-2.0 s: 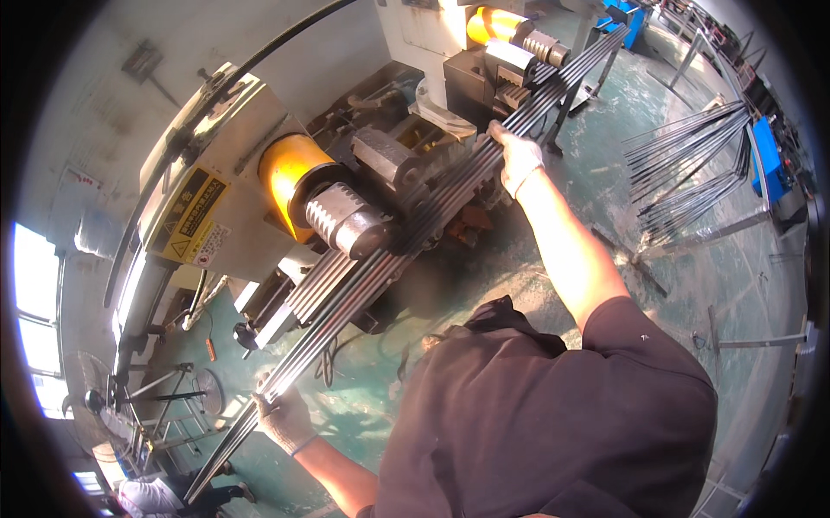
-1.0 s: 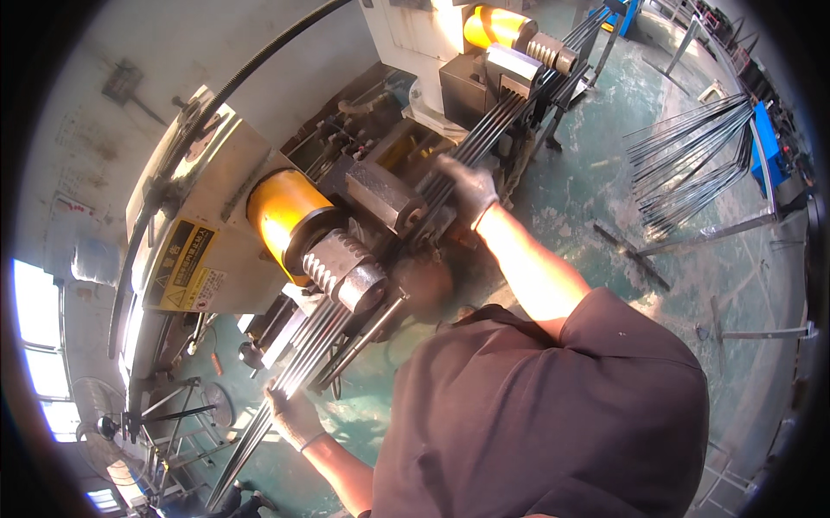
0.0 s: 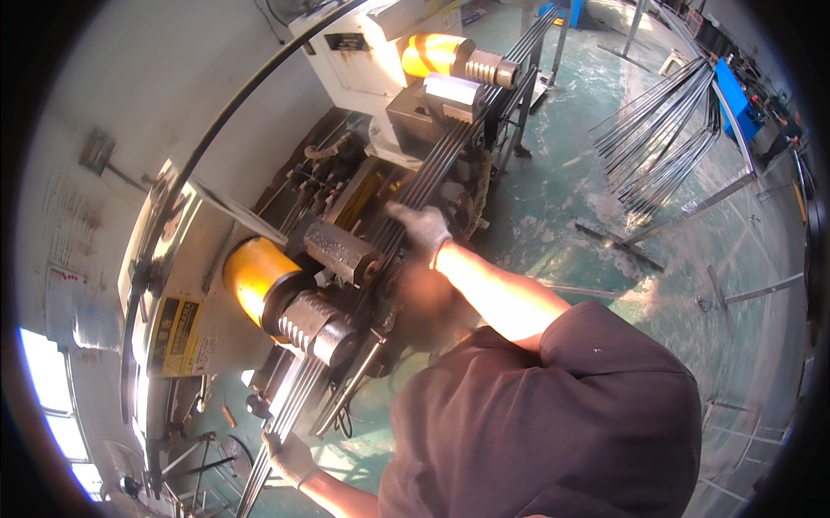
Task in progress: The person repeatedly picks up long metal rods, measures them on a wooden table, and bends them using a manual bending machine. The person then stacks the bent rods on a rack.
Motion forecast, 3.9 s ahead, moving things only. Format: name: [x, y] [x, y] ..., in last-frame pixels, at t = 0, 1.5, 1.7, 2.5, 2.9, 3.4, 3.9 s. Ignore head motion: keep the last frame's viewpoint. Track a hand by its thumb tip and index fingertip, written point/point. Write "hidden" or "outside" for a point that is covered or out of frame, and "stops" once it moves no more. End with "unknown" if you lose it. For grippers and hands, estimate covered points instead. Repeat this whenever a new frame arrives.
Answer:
bundle of long dark metal rods: [396, 227] [453, 155] [426, 199] [320, 360] [324, 362] [474, 170] [474, 170]
left hand: [274, 430]/[274, 424] [271, 508]/[274, 494] outside/[262, 515] outside outside outside [369, 456]/[364, 449]
right hand: [392, 203]/[392, 209] [449, 205]/[451, 174] [475, 220]/[476, 220] [466, 297]/[470, 303] [476, 307]/[480, 317] [462, 337]/[471, 338] [510, 313]/[519, 319]

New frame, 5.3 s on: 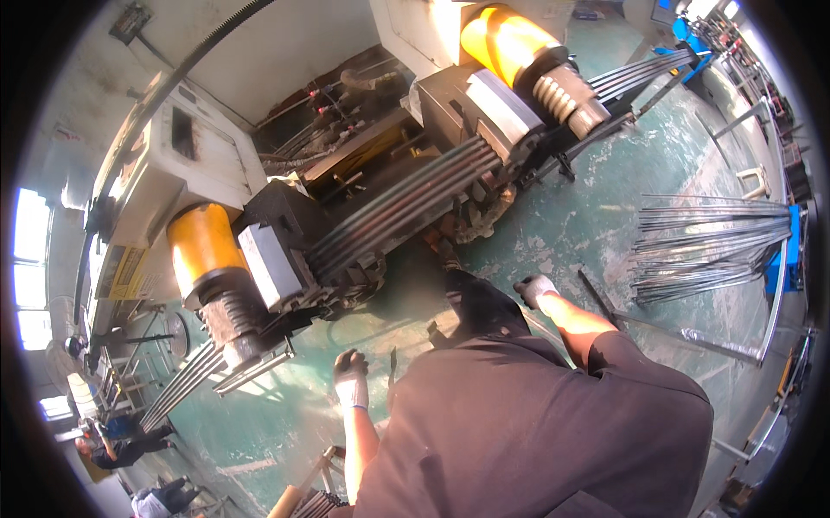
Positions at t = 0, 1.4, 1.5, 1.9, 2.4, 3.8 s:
bundle of long dark metal rods: [405, 207] [386, 176] [383, 179] [389, 192] [381, 197] [389, 190]
left hand: [357, 355]/[356, 351] [117, 387]/[107, 389] [98, 367]/[87, 371] unknown
right hand: [516, 286]/[520, 291] [622, 71]/[631, 50] [619, 59]/[628, 35] outside unknown

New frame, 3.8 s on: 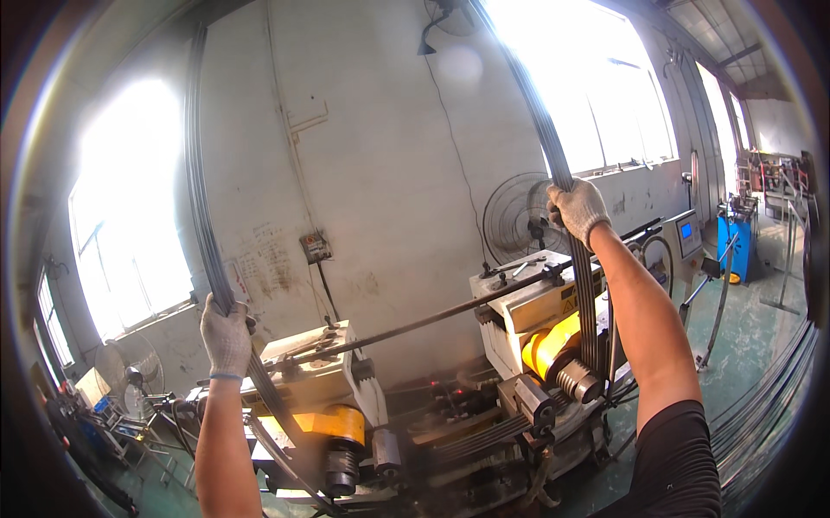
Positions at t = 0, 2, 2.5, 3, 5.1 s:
bundle of long dark metal rods: [469, 445] [470, 517] hidden hidden hidden
left hand: [237, 303]/[235, 300] [196, 435]/[194, 433] unknown

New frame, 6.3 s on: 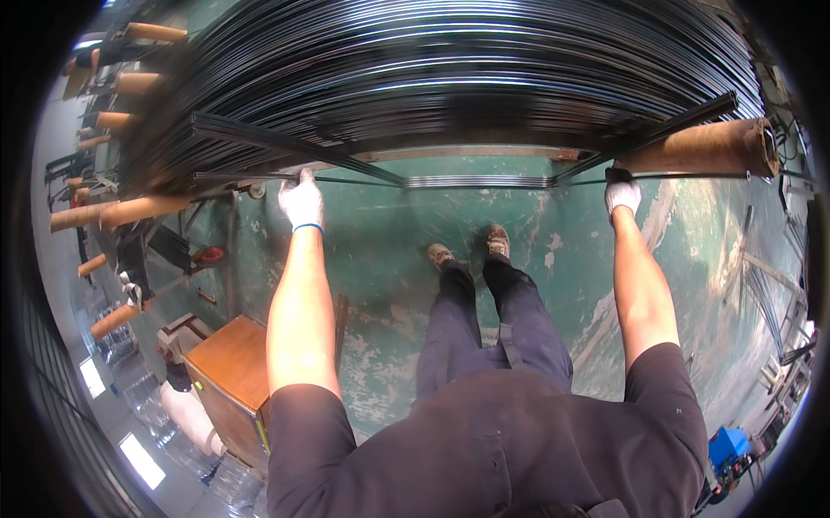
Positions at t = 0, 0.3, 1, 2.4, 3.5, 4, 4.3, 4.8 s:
single U-shaped metal rod: [477, 189] [460, 196] [247, 370] [207, 352] [217, 356] stops
left hand: [306, 169]/[306, 165] [292, 196]/[292, 193] [211, 350]/[216, 352] [261, 436]/[264, 435] [238, 394]/[241, 397] [238, 384]/[240, 385] [236, 383]/[237, 385] [245, 387]/[247, 387]
right hand: [612, 169]/[614, 172] [619, 188]/[616, 184] unknown

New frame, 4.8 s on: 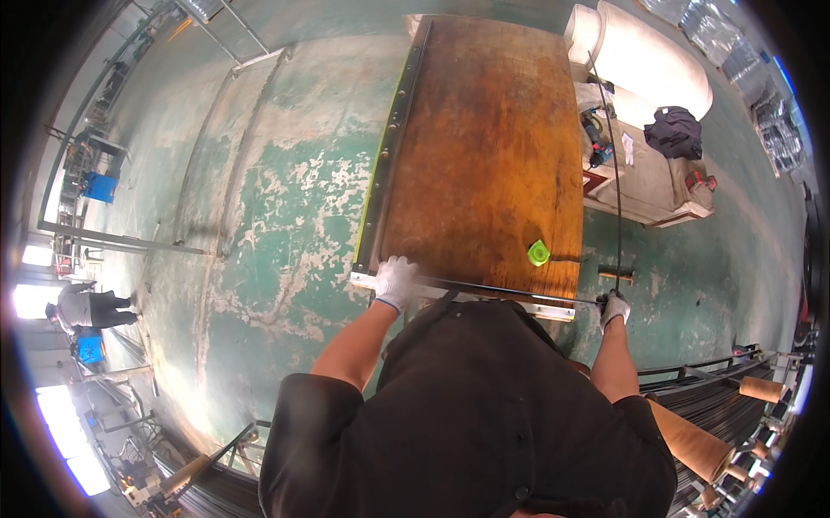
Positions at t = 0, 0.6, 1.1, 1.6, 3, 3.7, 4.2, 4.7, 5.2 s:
single U-shaped metal rod: [490, 289] [483, 295] [485, 296] [507, 294] [489, 263] [492, 287] [489, 296] stops
left hand: [412, 277]/[412, 275] [414, 289]/[409, 285] [414, 288]/[410, 284] [441, 269]/[436, 261] [323, 217]/[333, 196] [403, 279]/[405, 273] [411, 290]/[408, 282] stops
right hand: [612, 290]/[609, 289] [601, 302]/[601, 300] [601, 301]/[601, 301] [653, 292]/[648, 288] [657, 229]/[644, 228] [617, 266]/[611, 275] [612, 278]/[606, 283] [611, 276]/[602, 286] [616, 270]/[606, 285]

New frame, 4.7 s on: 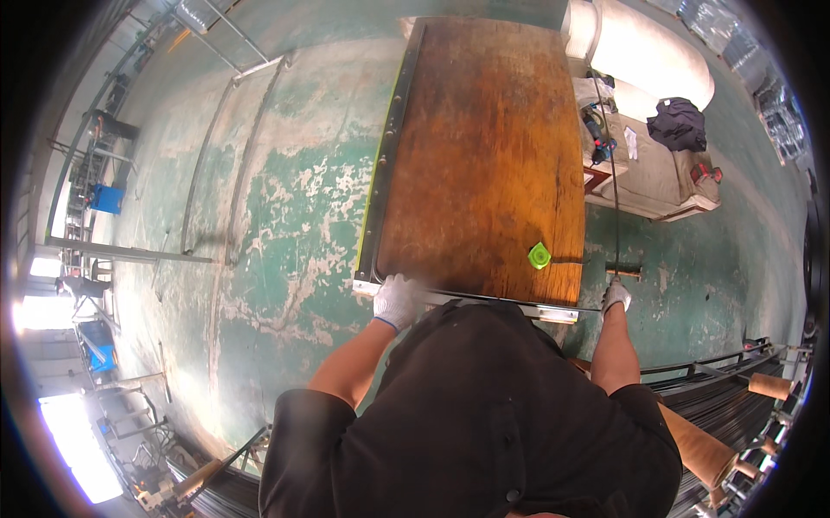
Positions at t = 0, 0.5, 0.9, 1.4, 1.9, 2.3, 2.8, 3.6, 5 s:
bundle of long dark metal rods: hidden hidden [306, 430] [306, 430] [306, 430] [306, 430] [306, 430] [246, 475] [154, 404]
single U-shaped metal rod: [490, 300] [490, 299] [497, 294] [388, 363] [309, 444] [288, 477] [257, 472] [244, 464] hidden
left hand: [417, 298]/[412, 289] [415, 298]/[412, 288] [408, 284]/[407, 276] [133, 303]/[162, 262] [182, 447]/[183, 440] [207, 473]/[211, 468] [254, 515]/[258, 512] outside [122, 415]/[130, 418]
right hand: [615, 274]/[607, 284] [621, 268]/[610, 284] [656, 263]/[645, 281] [390, 310]/[400, 315] [343, 414]/[345, 414] [314, 458]/[324, 455] [294, 493]/[298, 483] [244, 411]/[247, 403] [155, 410]/[160, 412]

